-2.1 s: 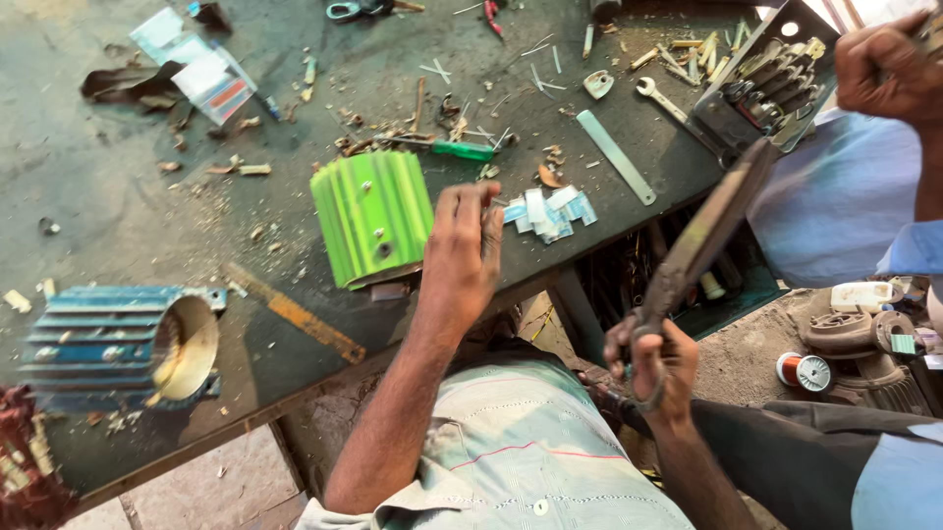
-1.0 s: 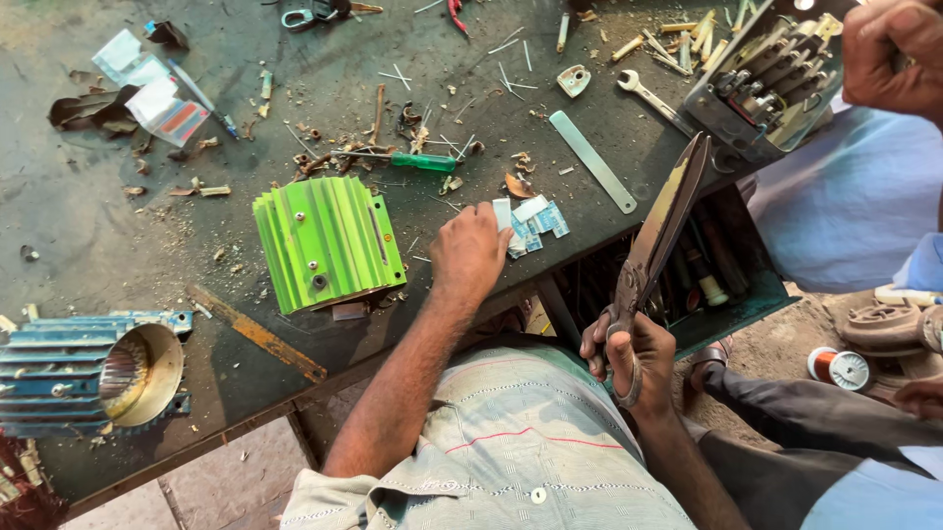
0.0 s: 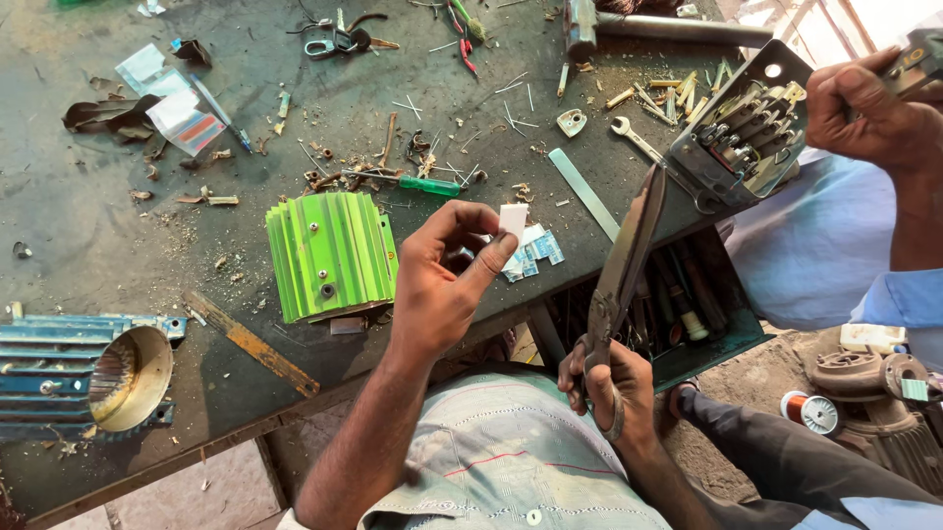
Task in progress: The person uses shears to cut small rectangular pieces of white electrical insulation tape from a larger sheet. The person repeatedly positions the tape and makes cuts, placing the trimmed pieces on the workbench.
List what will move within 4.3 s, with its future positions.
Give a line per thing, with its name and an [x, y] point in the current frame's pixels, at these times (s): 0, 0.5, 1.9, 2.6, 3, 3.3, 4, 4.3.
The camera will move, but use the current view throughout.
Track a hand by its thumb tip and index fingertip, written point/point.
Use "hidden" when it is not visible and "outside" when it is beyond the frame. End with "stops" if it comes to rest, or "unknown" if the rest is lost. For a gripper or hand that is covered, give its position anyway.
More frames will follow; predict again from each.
large metal shears: [609, 306] [560, 320] [562, 334] stops
small white insulation piece: [513, 222] [492, 181] [517, 193] [517, 196] stops
left hand: [513, 245]/[500, 232] [502, 213]/[475, 198] [524, 227]/[509, 208] [526, 234]/[508, 214] [527, 235]/[509, 216] [524, 235]/[509, 219] [525, 236]/[506, 211] [522, 236]/[503, 211]
right hand: [598, 371]/[575, 369] [582, 409]/[550, 393] [574, 422]/[556, 397] [565, 423]/[557, 401] [560, 417]/[562, 404] [555, 413]/[562, 406] stops

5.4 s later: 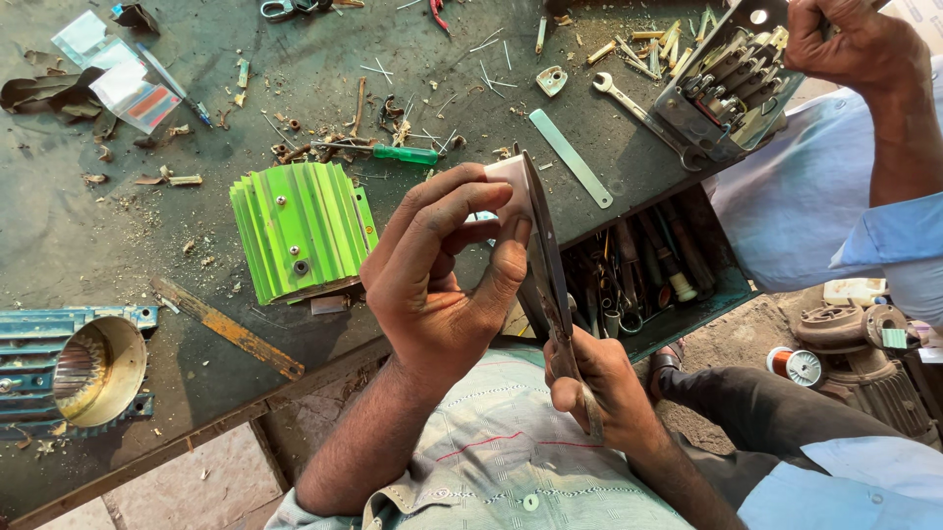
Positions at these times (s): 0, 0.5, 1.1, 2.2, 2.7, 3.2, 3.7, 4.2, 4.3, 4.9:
large metal shears: [556, 306] [554, 308] [543, 312] [548, 315] [541, 313] [548, 315] [551, 311] [552, 311] [552, 312] [587, 285]
small white insulation piece: [510, 188] [508, 196] [504, 231] [516, 241] [512, 242] [514, 247] [520, 251] [522, 253] [521, 254] [461, 237]
left hand: [518, 228]/[497, 197] [498, 218]/[469, 182] [475, 188]/[478, 192] [498, 209]/[486, 203] [485, 208]/[480, 207] [496, 207]/[486, 208] [508, 222]/[496, 216] [509, 219]/[498, 212] [507, 219]/[496, 212] [441, 212]/[438, 212]
right hand: [554, 396]/[555, 373] [560, 399]/[560, 379] [555, 412]/[561, 386] [562, 415]/[554, 382] [554, 416]/[556, 385] [584, 423]/[549, 387] [577, 419]/[553, 382] [570, 417]/[557, 382] [569, 416]/[558, 382] [597, 372]/[567, 351]

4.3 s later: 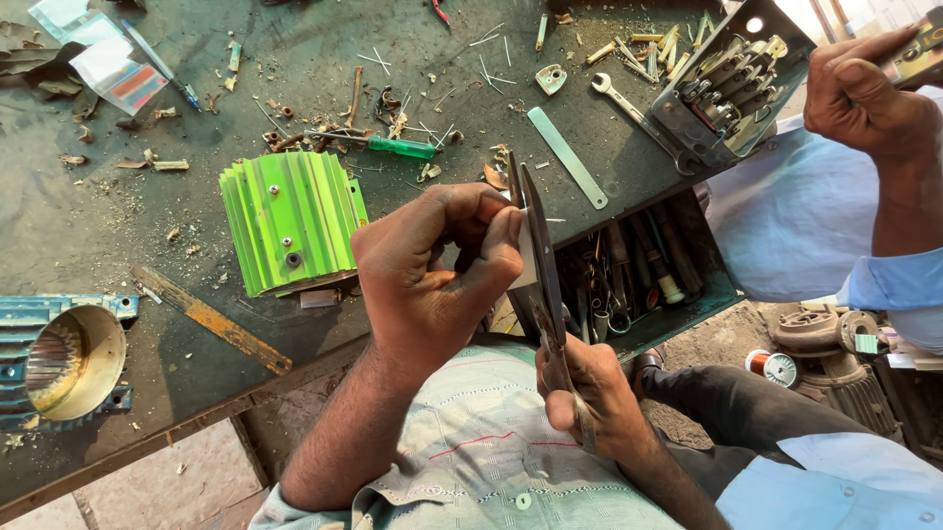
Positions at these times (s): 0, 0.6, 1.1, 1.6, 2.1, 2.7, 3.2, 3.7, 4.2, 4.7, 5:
large metal shears: [547, 312] [582, 286] [572, 282] [562, 292] [557, 317] [545, 318] [548, 318] [547, 316] [553, 313] stops
small white insulation piece: [523, 253] [461, 233] [439, 285] hidden hidden hidden hidden hidden hidden hidden hidden
blue-printed insulation piece: hidden [481, 211] [481, 211] [441, 224] [456, 176] [480, 153] [488, 156] [493, 155] [509, 166] [521, 180] [518, 180]
left hand: [510, 217]/[499, 209] [441, 207]/[437, 207] [436, 282]/[430, 280] [441, 231]/[427, 221] [462, 190]/[452, 179] [484, 183]/[463, 149] [488, 188]/[471, 156] [491, 195]/[470, 160] [502, 205]/[484, 170] [511, 226]/[494, 184] [507, 225]/[493, 184]
right hand: [563, 418]/[550, 383] [592, 375]/[560, 352] [581, 363]/[561, 350] [571, 375]/[554, 361] [553, 384]/[545, 376] [563, 415]/[543, 388] [551, 417]/[548, 386] [544, 410]/[553, 395] [547, 410]/[549, 384] stops

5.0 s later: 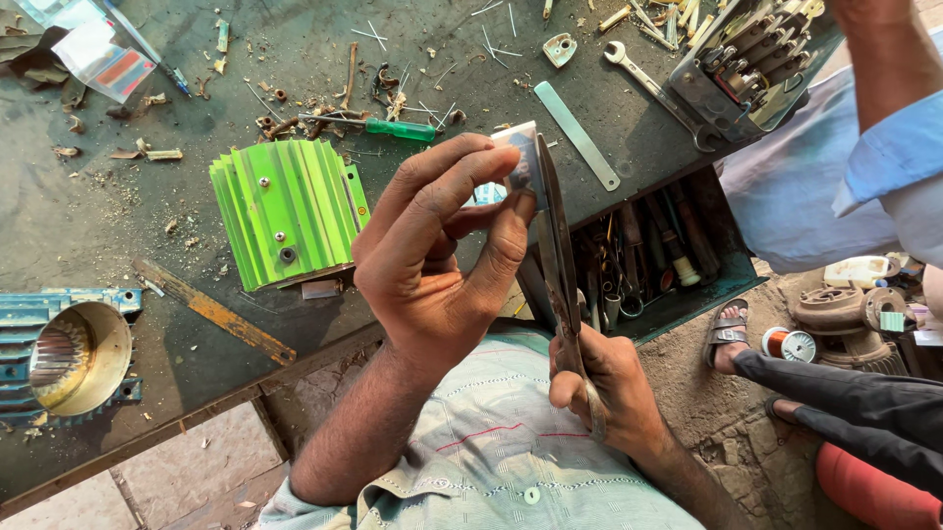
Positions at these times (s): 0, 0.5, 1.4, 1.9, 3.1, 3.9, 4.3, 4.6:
large metal shears: [566, 294] [568, 292] [557, 297] [560, 294] [559, 309] [541, 297] stops
blue-printed insulation piece: [522, 165] [535, 178] [536, 214] [540, 226] [491, 222] [503, 222] [519, 235] [510, 238]
left hand: [514, 208]/[498, 163] [527, 224]/[509, 176] [512, 179]/[512, 190] [521, 200]/[512, 203] [463, 188]/[465, 193] [482, 194]/[475, 190] [500, 208]/[489, 203] [486, 207]/[483, 191]
right hand: [562, 400]/[555, 365] [565, 400]/[559, 362] [552, 398]/[551, 370] [565, 410]/[553, 369] [601, 423]/[544, 367] [577, 423]/[538, 369] [529, 386]/[541, 357] [528, 378]/[544, 367]

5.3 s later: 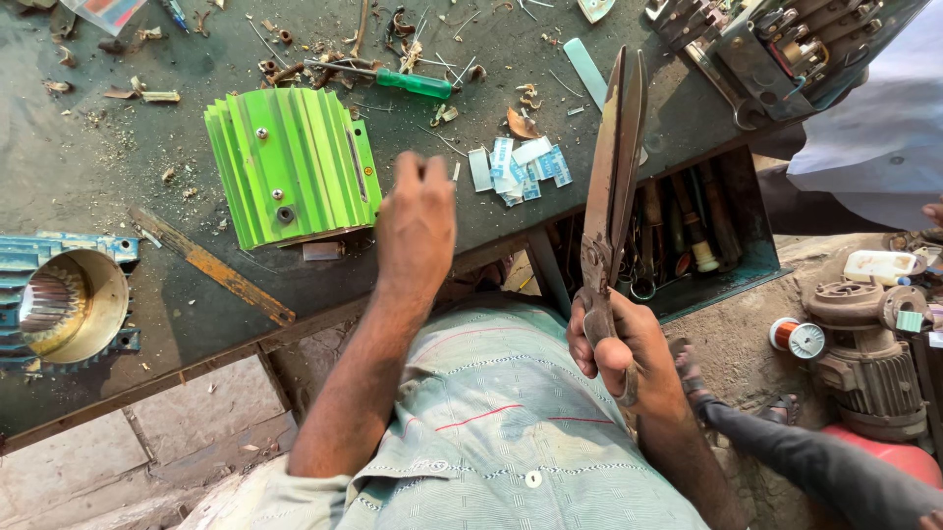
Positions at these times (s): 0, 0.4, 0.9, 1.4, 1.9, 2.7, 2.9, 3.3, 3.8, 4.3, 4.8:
large metal shears: [600, 253] [605, 250] [567, 276] [563, 279] [565, 275] [565, 277] [565, 277] [566, 273] stops
small white insulation piece: [480, 169] [477, 172] [494, 107] [511, 79] [516, 82] [516, 87] [515, 85] [528, 104] [527, 105] [547, 132] [543, 132]
left hand: [443, 177]/[435, 175] [476, 174]/[465, 151] [497, 116]/[486, 83] [511, 111]/[489, 69] [520, 113]/[499, 69] [521, 120]/[498, 79] [521, 121]/[498, 80] [531, 139]/[510, 95] [531, 144]/[508, 96] [549, 167]/[528, 122] [546, 170]/[526, 123]
right hand: [601, 353]/[578, 327] [607, 353]/[581, 325] [571, 371]/[559, 346] [589, 390]/[559, 359] [577, 385]/[561, 348] [553, 375]/[566, 353] [556, 370]/[568, 358] [567, 383]/[563, 344] [557, 374]/[564, 350] [557, 371]/[560, 335] [559, 378]/[563, 339]

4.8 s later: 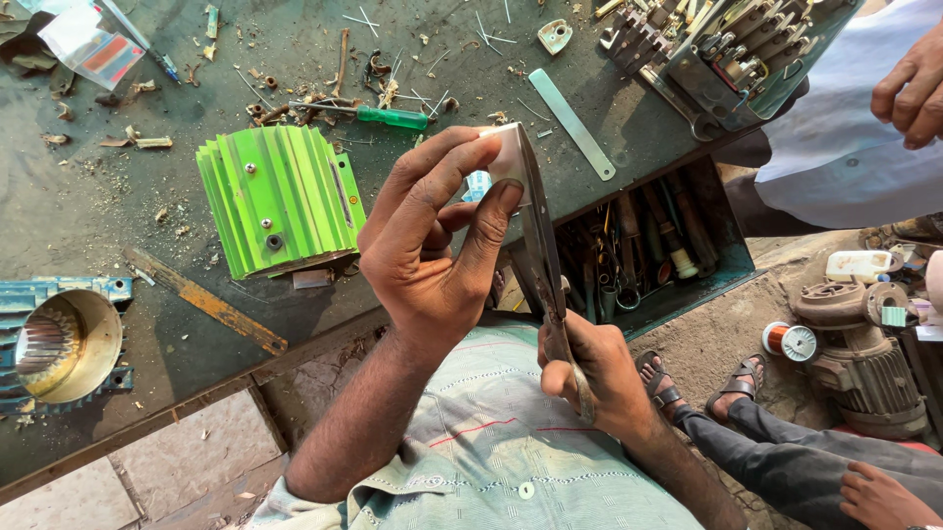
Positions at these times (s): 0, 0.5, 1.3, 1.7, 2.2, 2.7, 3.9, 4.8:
large metal shears: [550, 284] [550, 284] [549, 294] [552, 283] [552, 282] [552, 281] [546, 278] [591, 253]
small white insulation piece: [505, 162] [513, 172] [515, 176] [523, 190] [521, 190] [523, 196] [520, 224] [429, 230]
left hand: [511, 195]/[489, 155] [515, 200]/[494, 160] [519, 203]/[498, 164] [526, 215]/[509, 169] [521, 217]/[508, 172] [503, 175]/[496, 142] [531, 221]/[509, 197] [427, 216]/[415, 224]
right hand: [545, 389]/[549, 354] [541, 382]/[546, 349] [565, 398]/[542, 352] [554, 385]/[544, 344] [556, 380]/[547, 347] [561, 381]/[551, 349] [565, 385]/[546, 346] [579, 314]/[575, 321]

